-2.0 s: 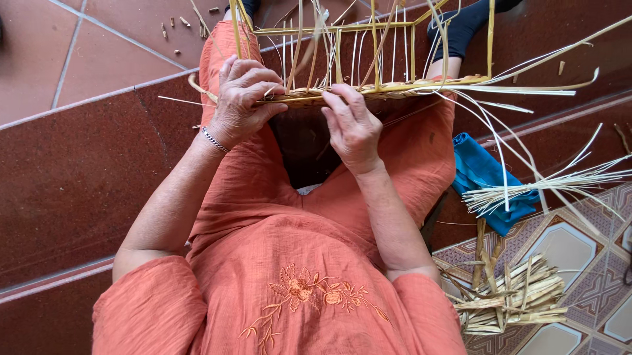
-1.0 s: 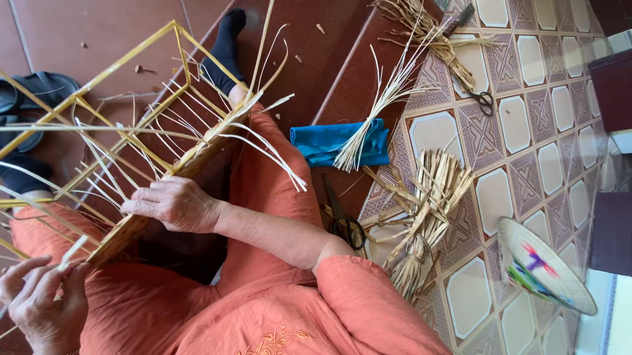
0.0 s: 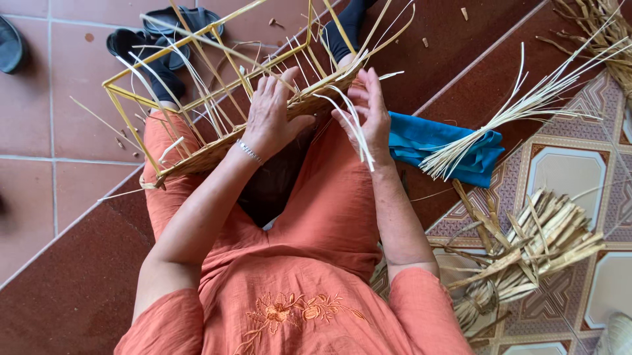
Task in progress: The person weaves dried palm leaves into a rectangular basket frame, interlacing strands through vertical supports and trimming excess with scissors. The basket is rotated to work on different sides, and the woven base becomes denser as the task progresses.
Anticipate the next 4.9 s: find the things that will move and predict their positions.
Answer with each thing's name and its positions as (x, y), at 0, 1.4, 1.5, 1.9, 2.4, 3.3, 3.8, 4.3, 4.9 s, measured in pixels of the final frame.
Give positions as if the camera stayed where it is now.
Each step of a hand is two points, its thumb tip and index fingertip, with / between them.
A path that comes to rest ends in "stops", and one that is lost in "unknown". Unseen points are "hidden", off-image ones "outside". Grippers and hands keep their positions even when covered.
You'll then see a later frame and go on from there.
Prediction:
woven basket with yellow rectangular frame: (242, 104) (236, 91) (235, 91) (227, 82) (234, 90) (250, 110) (249, 112) (249, 108) (247, 107)
left hand: (309, 120)/(297, 70) (322, 36)/(317, 31) (328, 41)/(321, 35) (345, 37)/(338, 29) (312, 48)/(306, 44) (303, 139)/(308, 117) (308, 142)/(307, 111) (330, 102)/(329, 88) (322, 94)/(311, 97)
right hand: (334, 111)/(371, 72) (311, 58)/(316, 54) (318, 70)/(321, 59) (305, 68)/(317, 18) (341, 73)/(341, 71) (331, 101)/(336, 97) (335, 104)/(343, 103) (337, 97)/(344, 103) (334, 92)/(341, 88)

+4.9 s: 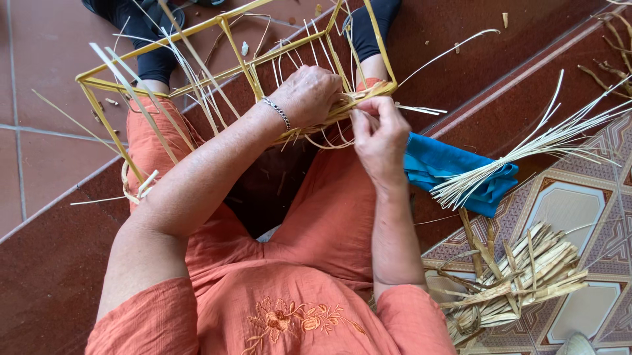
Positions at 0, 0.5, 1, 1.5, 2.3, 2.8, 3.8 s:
woven basket with yellow rectangular frame: (252, 99) (250, 95) (248, 94) (260, 93) (250, 97) (247, 98) (269, 88)
left hand: (339, 96)/(326, 96) (321, 53)/(322, 54) unknown
right hand: (356, 104)/(366, 100) (395, 73)/(399, 46) (361, 101)/(383, 62) (358, 100)/(381, 63) (356, 89)/(360, 80) (357, 102)/(370, 96) (361, 141)/(370, 129)

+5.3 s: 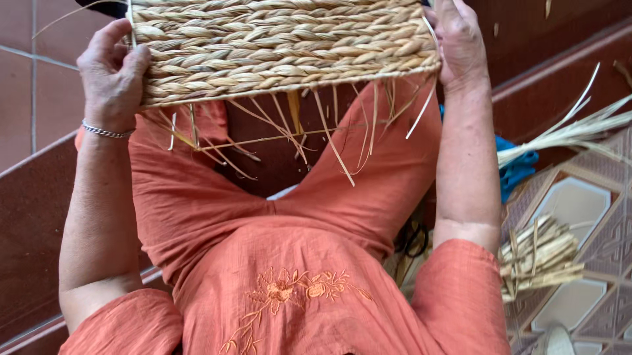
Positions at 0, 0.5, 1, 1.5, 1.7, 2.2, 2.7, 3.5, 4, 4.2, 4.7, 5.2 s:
woven basket with yellow rectangular frame: (284, 54) (288, 74) (281, 81) (274, 72) (272, 71) (276, 53) (276, 49) (278, 64) (274, 65) (271, 58) stops
left hand: (144, 47)/(133, 21) (149, 38)/(152, 46) (204, 79)/(191, 44) (308, 95)/(310, 64) (313, 90)/(310, 59) (295, 72)/(300, 53) (286, 77)/(304, 54) (309, 90)/(310, 67) (323, 84)/(310, 60) (325, 83)/(322, 59) (329, 77)/(328, 62) (337, 87)/(330, 62)

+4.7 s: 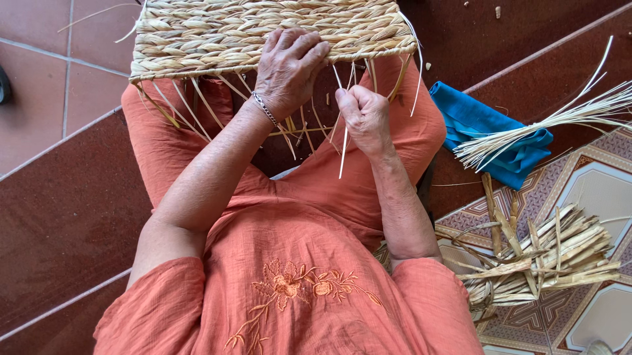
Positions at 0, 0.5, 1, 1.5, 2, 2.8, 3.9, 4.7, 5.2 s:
woven basket with yellow rectangular frame: (274, 37) (273, 40) (274, 54) (274, 57) (273, 57) (264, 51) hidden (268, 66) (268, 66)
left hand: (327, 61)/(326, 46) (335, 69)/(326, 44) (334, 78)/(320, 51) (328, 79)/(320, 51) (331, 80)/(320, 50) (324, 74)/(317, 42) unknown
right hand: (338, 90)/(349, 114) (330, 109)/(339, 122) (398, 95)/(396, 85) (364, 96)/(364, 95) (386, 91)/(383, 89) (386, 88)/(389, 92) (359, 122)/(357, 125) (381, 151)/(379, 151) (405, 227)/(419, 217)

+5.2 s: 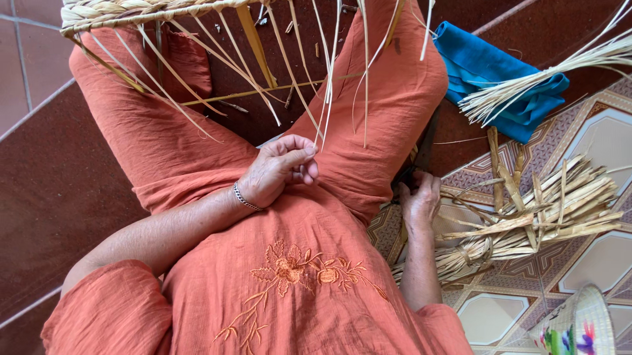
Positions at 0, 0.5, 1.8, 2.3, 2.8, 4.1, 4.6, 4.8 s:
woven basket with yellow rectangular frame: (237, 15) (237, 15) (237, 15) (237, 15) outside (235, 3) stops
black scissors: (417, 168) (434, 173) (353, 175) (449, 165) (428, 185) stops
left hand: (310, 149)/(311, 153) (301, 147)/(299, 150) (282, 147)/(280, 149) (200, 90)/(193, 93) (60, 13)/(74, 23) outside outside unknown
right hand: (403, 186)/(418, 176) (427, 183)/(441, 170) (374, 208)/(355, 166) (434, 171)/(457, 167) (431, 177)/(447, 171) (359, 100)/(365, 122) (354, 128)/(357, 147) (344, 132)/(345, 132)

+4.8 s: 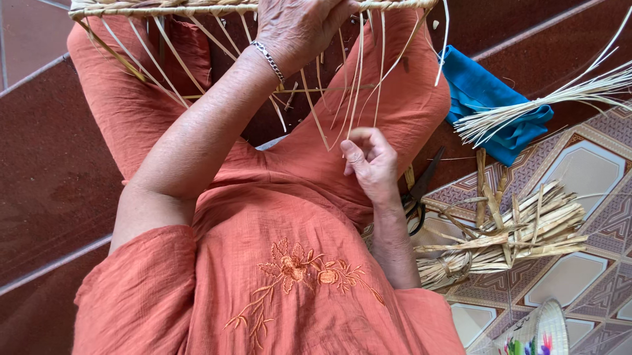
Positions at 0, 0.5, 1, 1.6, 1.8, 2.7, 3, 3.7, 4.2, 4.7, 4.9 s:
woven basket with yellow rectangular frame: (258, 8) (256, 5) outside outside outside outside (631, 106) (516, 213) (457, 170) (380, 138) (373, 141)
right hand: (347, 143)/(347, 143) (361, 137)/(359, 154) (355, 139)/(354, 155) outside outside outside outside (543, 306)/(572, 280) (512, 283)/(536, 263) (434, 201)/(459, 194) (413, 207)/(429, 198)

